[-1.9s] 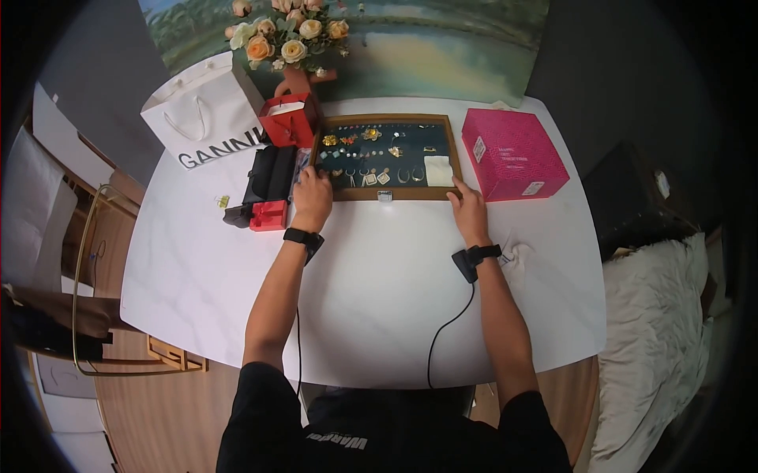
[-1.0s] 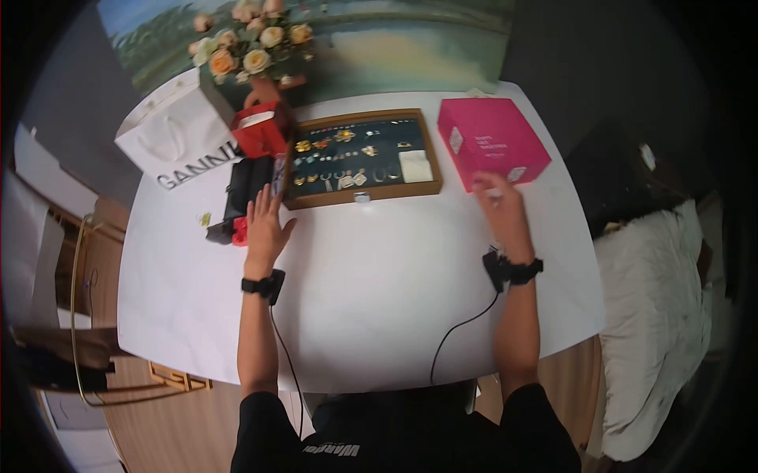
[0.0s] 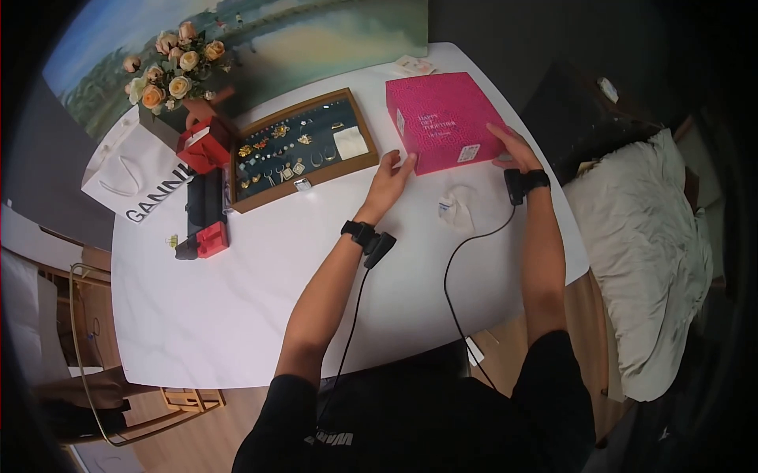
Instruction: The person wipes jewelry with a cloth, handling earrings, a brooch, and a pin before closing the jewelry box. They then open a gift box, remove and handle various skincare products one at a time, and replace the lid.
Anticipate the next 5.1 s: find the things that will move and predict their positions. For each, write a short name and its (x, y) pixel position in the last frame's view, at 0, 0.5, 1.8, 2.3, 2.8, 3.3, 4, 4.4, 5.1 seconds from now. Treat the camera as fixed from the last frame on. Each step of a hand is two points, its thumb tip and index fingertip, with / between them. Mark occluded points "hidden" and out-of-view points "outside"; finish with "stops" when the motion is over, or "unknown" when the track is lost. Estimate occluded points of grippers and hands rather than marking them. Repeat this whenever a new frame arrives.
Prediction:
pink patterned gift box lid: (447, 118) (454, 127) (322, 250) (328, 247) (328, 253) stops
left hand: (415, 158)/(398, 153) (417, 163)/(396, 142) (234, 261)/(252, 249) (246, 224)/(263, 215) (249, 225)/(262, 218) stops
right hand: (488, 124)/(492, 125) (503, 164)/(503, 152) (398, 231)/(384, 223) (369, 185)/(359, 181) (371, 191)/(363, 185) stops

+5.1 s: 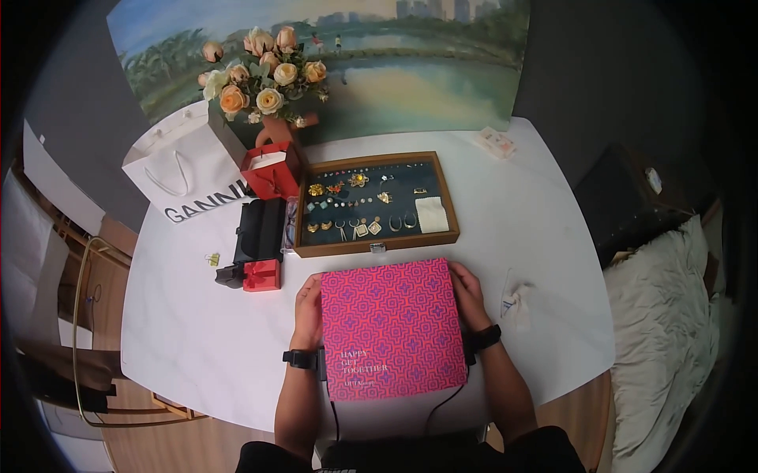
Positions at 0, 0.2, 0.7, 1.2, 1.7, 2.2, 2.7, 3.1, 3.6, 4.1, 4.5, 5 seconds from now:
pink patterned gift box lid: (392, 329) (393, 329) (393, 330) (393, 332) (393, 329) (389, 326) (391, 322) (397, 324) (398, 321) (395, 318) (389, 322) (543, 214)
left hand: (320, 279)/(330, 277) (321, 279)/(330, 277) (321, 280)/(329, 278) (322, 278)/(331, 277) (317, 331)/(327, 329) (316, 328)/(329, 325) (311, 331)/(326, 323) (313, 332)/(330, 324) (309, 328)/(333, 323) (302, 321)/(332, 319) (267, 329)/(312, 321) (325, 335)/(319, 309)
right hand: (447, 274)/(439, 264) (447, 273)/(439, 264) (448, 275)/(440, 266) (448, 274)/(442, 264) (463, 310)/(451, 316) (462, 310)/(447, 316) (466, 305)/(452, 309) (472, 303)/(452, 308) (471, 300)/(448, 306) (471, 295)/(444, 300) (488, 301)/(462, 295) (620, 211)/(595, 196)

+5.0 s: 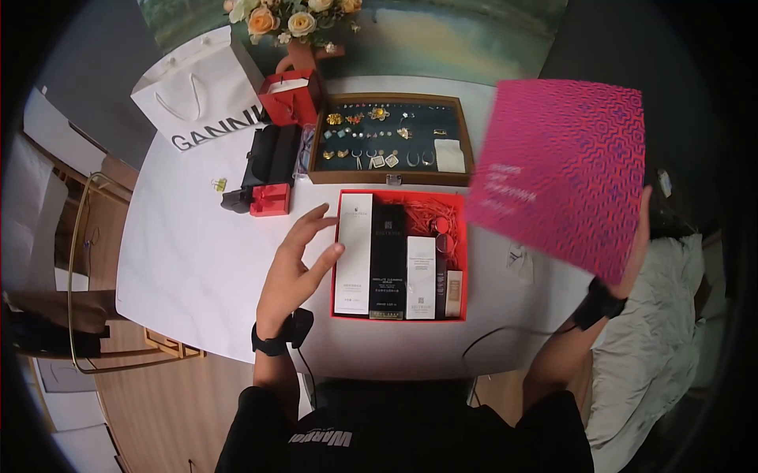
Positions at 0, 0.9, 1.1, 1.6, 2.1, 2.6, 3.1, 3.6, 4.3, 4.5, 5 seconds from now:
pink patterned gift box lid: (561, 171) (518, 156) stops
left hand: (340, 253)/(335, 226) (348, 281)/(338, 246) (351, 237)/(343, 205) (359, 202)/(356, 197) (369, 197)/(349, 196) (360, 194)/(340, 192) (365, 195)/(348, 192) (363, 185)/(355, 192) (345, 181)/(358, 192) (326, 189)/(353, 193) (333, 197)/(352, 195)
right hand: (639, 180)/(617, 161) (495, 145)/(499, 139) (469, 188)/(464, 174) (465, 192)/(442, 192) (462, 196)/(440, 195) (461, 193)/(440, 201) (462, 192)/(442, 195) (461, 192)/(440, 196) (460, 197)/(444, 199) (460, 201)/(446, 204) (460, 196)/(444, 196)

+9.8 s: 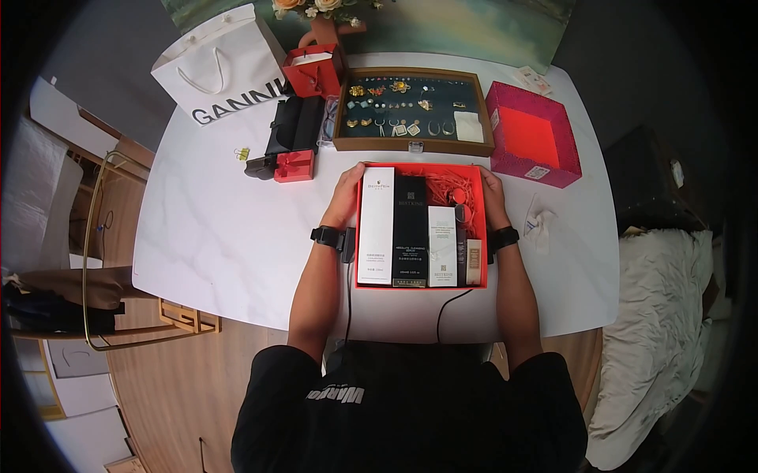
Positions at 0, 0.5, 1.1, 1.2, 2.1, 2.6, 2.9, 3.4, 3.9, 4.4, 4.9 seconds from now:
tall white skincare carton: (377, 226) (376, 227) (376, 226) (376, 226) (382, 237) (379, 238) (379, 239) (377, 240) (377, 247) (376, 245) (380, 253)

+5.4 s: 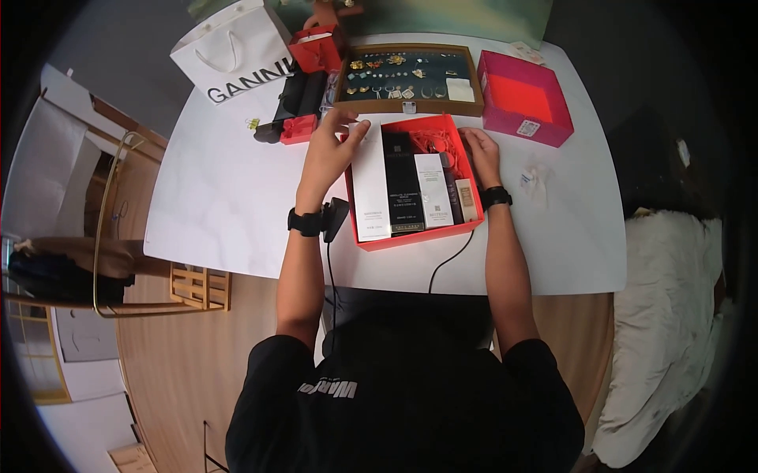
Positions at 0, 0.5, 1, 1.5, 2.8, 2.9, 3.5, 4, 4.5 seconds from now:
tall white skincare carton: (370, 181) (368, 187) (369, 119) (394, 101) (398, 71) (398, 72) (394, 69) (402, 67) (388, 61)
left hand: (366, 125)/(353, 117) (361, 134)/(358, 124) (346, 55)/(344, 47) (389, 41)/(385, 30) (387, 84)/(374, 51) (387, 85)/(375, 52) (374, 76)/(365, 49) (376, 73)/(378, 54) (377, 76)/(372, 55)
right hand: (467, 132)/(459, 130) (474, 132)/(464, 132) (448, 119)/(431, 95) (431, 114)/(422, 95) (405, 111)/(428, 54) (407, 112)/(427, 56) (408, 109)/(420, 57) (405, 113)/(420, 67) (404, 112)/(411, 58)

